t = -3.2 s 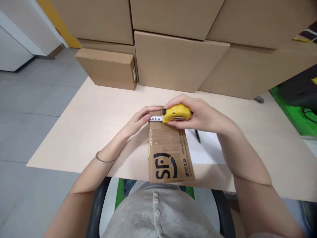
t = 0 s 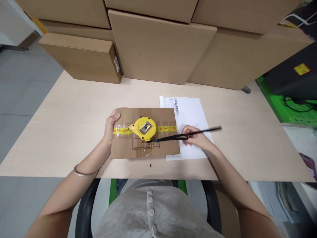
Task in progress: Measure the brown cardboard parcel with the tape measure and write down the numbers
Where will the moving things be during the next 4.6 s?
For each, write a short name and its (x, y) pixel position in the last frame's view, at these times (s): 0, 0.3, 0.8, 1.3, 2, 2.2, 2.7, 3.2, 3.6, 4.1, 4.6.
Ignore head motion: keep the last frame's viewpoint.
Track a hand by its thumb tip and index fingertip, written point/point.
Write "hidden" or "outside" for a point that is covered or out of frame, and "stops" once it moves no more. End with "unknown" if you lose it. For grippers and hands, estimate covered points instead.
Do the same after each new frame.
black pen: (203, 131) (204, 135) (202, 137) (201, 137) (203, 137) (202, 138) (202, 137) (203, 136) (202, 137) (188, 123) (182, 125)
right hand: (179, 136)/(185, 136) (180, 138)/(184, 137) (183, 142)/(186, 140) (182, 142)/(186, 141) (183, 143)/(187, 141) (183, 143)/(186, 141) (183, 143)/(187, 141) (183, 143)/(187, 141) (183, 143)/(187, 142) (184, 129)/(194, 139) (185, 129)/(191, 138)

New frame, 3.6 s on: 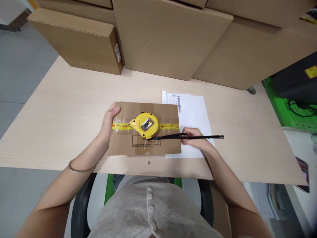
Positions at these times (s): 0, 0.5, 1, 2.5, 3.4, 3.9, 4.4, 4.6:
yellow tape measure: (147, 125) (147, 125) (147, 125) (166, 125) (181, 124) (120, 125) (194, 114) (224, 137)
black pen: (204, 137) (190, 122) (183, 123) hidden hidden hidden (179, 139) (179, 139)
left hand: (121, 106)/(122, 109) (120, 108)/(124, 105) (120, 109)/(126, 102) (117, 126)/(127, 115) (116, 124)/(125, 114) (108, 114)/(123, 111) (115, 111)/(129, 107) (91, 107)/(116, 96)
right hand: (183, 141)/(188, 140) (185, 127)/(194, 138) (186, 127)/(191, 136) (166, 134)/(163, 119) (175, 133)/(174, 123) (119, 134)/(118, 119) (193, 107)/(189, 116) (222, 133)/(210, 135)

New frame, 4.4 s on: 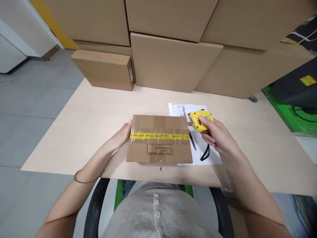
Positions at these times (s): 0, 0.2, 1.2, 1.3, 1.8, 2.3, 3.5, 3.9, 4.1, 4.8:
brown SF Express cardboard parcel: (159, 139) (163, 134) (166, 143) (165, 143) (171, 141) (172, 141) (173, 147) (171, 148) (172, 147) (171, 143)
yellow tape measure: (201, 121) (230, 139) (148, 137) (163, 138) (231, 140) (226, 139) (174, 103) (164, 112) (169, 114) (202, 115)
left hand: (133, 120)/(143, 117) (118, 117)/(134, 108) (132, 133)/(145, 129) (135, 135)/(146, 129) (136, 135)/(144, 129) (135, 135)/(144, 128) (150, 145)/(152, 120) (156, 125)/(160, 110) (152, 114)/(159, 111) (157, 116)/(161, 111)
right hand: (199, 115)/(196, 123) (228, 135)/(218, 138) (141, 141)/(133, 134) (157, 142)/(149, 129) (220, 147)/(217, 136) (212, 148)/(209, 135) (166, 107)/(170, 97) (158, 119)/(154, 105) (163, 120)/(156, 109) (194, 123)/(191, 107)

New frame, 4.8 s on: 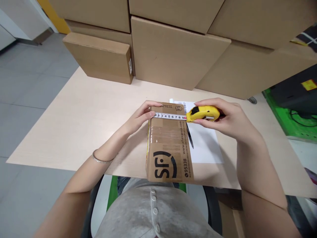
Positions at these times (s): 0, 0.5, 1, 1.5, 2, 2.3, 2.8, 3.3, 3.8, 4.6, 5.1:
brown SF Express cardboard parcel: (169, 142) (173, 145) (172, 140) (161, 139) (154, 138) (153, 137) (155, 131) (153, 126) (157, 129) stops
yellow tape measure: (204, 114) (168, 110) (192, 104) (206, 123) (168, 135) (160, 140) (163, 133) stops
black pen: (190, 136) (190, 136) (190, 136) (190, 136) (191, 134) (191, 134) (191, 133) (216, 143) stops
left hand: (156, 113)/(161, 107) (144, 119)/(154, 99) (160, 183)/(166, 170) (121, 117)/(134, 113) (132, 121)/(134, 117) (131, 121)/(134, 116) (134, 117)/(137, 114) (131, 112)/(137, 113) (139, 114)/(139, 113) stops
right hand: (195, 122)/(193, 105) (163, 120)/(167, 104) (198, 93)/(189, 102) (208, 115)/(204, 125) (167, 134)/(175, 126) (166, 129)/(175, 131) (189, 138)/(196, 143) (189, 138)/(195, 140) (190, 144)/(195, 144) stops

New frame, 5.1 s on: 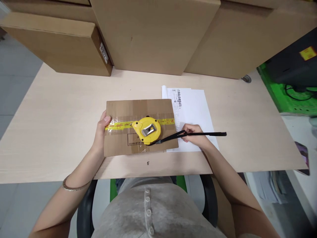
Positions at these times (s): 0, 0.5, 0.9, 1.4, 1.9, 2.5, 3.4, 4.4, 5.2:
brown SF Express cardboard parcel: (141, 127) (141, 127) (141, 128) (139, 132) (139, 131) (138, 131) (141, 131) (144, 130) (152, 144)
yellow tape measure: (148, 130) (148, 130) (148, 130) (148, 135) (127, 129) (155, 126) (190, 118) (195, 105) (202, 118)
black pen: (206, 134) (210, 126) (181, 118) (170, 115) stops
left hand: (113, 114)/(116, 110) (114, 114)/(116, 110) (112, 117)/(115, 112) (111, 120)/(116, 113) (109, 118)/(118, 110) (110, 127)/(119, 114) (109, 126)/(118, 113) (105, 113)/(121, 106) (116, 175)/(112, 141)
right hand: (181, 136)/(186, 136) (180, 130)/(190, 133) (178, 124)/(189, 133) (141, 150)/(146, 124) (123, 141)/(113, 123) (157, 133)/(139, 122) (181, 130)/(184, 121) (186, 101)/(189, 104) (183, 128)/(193, 102)

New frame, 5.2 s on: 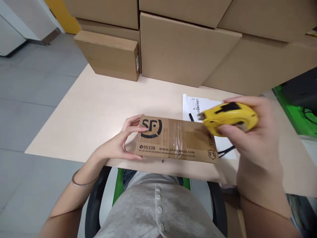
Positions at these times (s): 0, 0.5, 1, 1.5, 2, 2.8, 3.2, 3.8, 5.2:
brown SF Express cardboard parcel: (177, 139) (172, 142) (175, 139) (175, 138) (166, 122) (170, 139) (172, 140) (174, 138) (176, 141)
yellow tape measure: (229, 118) (154, 133) (239, 142) (243, 147) (171, 157) (185, 95) (171, 103) (213, 110) (177, 104)
left hand: (140, 162)/(146, 129) (138, 125)/(151, 120) (139, 131)/(149, 119) (136, 131)/(146, 119) (145, 149)/(146, 137) (155, 98)/(169, 99) (149, 96)/(168, 102) (164, 104)/(171, 101) (144, 100)/(159, 90)
right hand: (214, 123)/(226, 103) (147, 140)/(137, 130) (230, 148)/(234, 136) (232, 154)/(232, 140) (169, 161)/(157, 161) (175, 105)/(174, 87) (164, 109)/(159, 98) (204, 119)/(205, 105) (171, 112)/(172, 98)

